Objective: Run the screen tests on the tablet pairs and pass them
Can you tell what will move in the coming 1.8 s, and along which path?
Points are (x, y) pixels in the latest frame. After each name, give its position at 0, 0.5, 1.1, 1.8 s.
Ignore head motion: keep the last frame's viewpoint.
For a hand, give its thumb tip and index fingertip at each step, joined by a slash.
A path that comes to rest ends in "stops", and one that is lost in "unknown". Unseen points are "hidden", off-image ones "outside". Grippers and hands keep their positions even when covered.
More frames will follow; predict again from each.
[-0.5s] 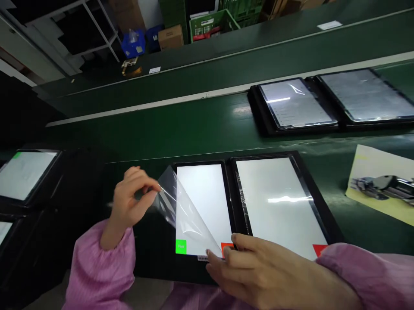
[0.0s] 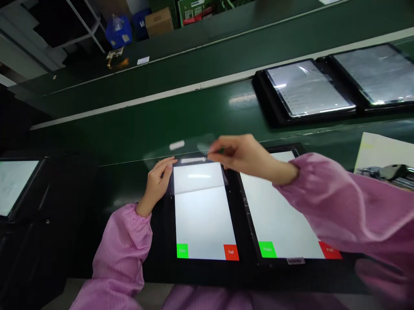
clear protective screen film: (193, 159) (198, 133) (193, 153) hidden
left hand: (170, 164)/(177, 161) (156, 165)/(164, 161) (194, 263)/(168, 231) (195, 269)/(164, 231)
right hand: (209, 156)/(210, 157) (220, 137)/(232, 138) (220, 158)/(222, 153) unknown

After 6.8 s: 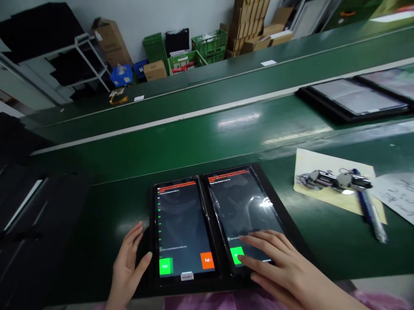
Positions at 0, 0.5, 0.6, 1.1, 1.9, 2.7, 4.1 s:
black tray with two tablets: (212, 226) (212, 226) (212, 226) (212, 226) (214, 224) (217, 224) (194, 167)
left hand: (146, 250)/(140, 231) (165, 193)/(166, 184) (165, 201)/(168, 196) (164, 197)/(167, 191) (151, 190)/(150, 184) (167, 196)/(157, 178) (47, 307)/(61, 296)
right hand: (254, 270)/(242, 260) (216, 182)/(212, 175) (218, 191)/(216, 189) (219, 183)/(214, 182) (252, 166)/(248, 157) (253, 178)/(250, 157) (191, 206)/(185, 200)

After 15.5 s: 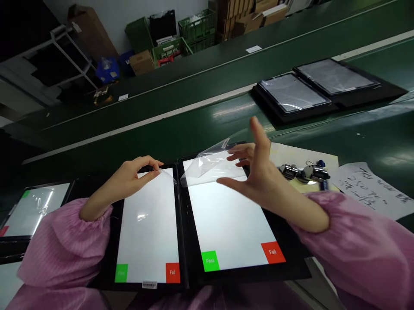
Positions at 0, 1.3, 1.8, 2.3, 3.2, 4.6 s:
black tray with two tablets: (184, 224) (184, 224) (184, 224) (184, 224) (191, 222) (157, 229)
clear protective screen film: (212, 162) (214, 199) stops
clear protective screen film: (149, 224) hidden hidden (159, 223) (144, 152) (139, 169)

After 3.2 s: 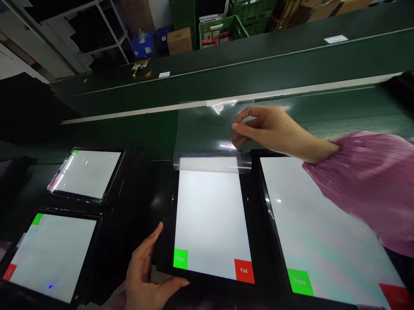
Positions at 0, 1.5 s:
clear protective screen film: (212, 136) (219, 157)
left hand: (185, 270)/(155, 236) (172, 283)/(176, 289)
right hand: (230, 126)/(236, 127) (259, 167)/(252, 160)

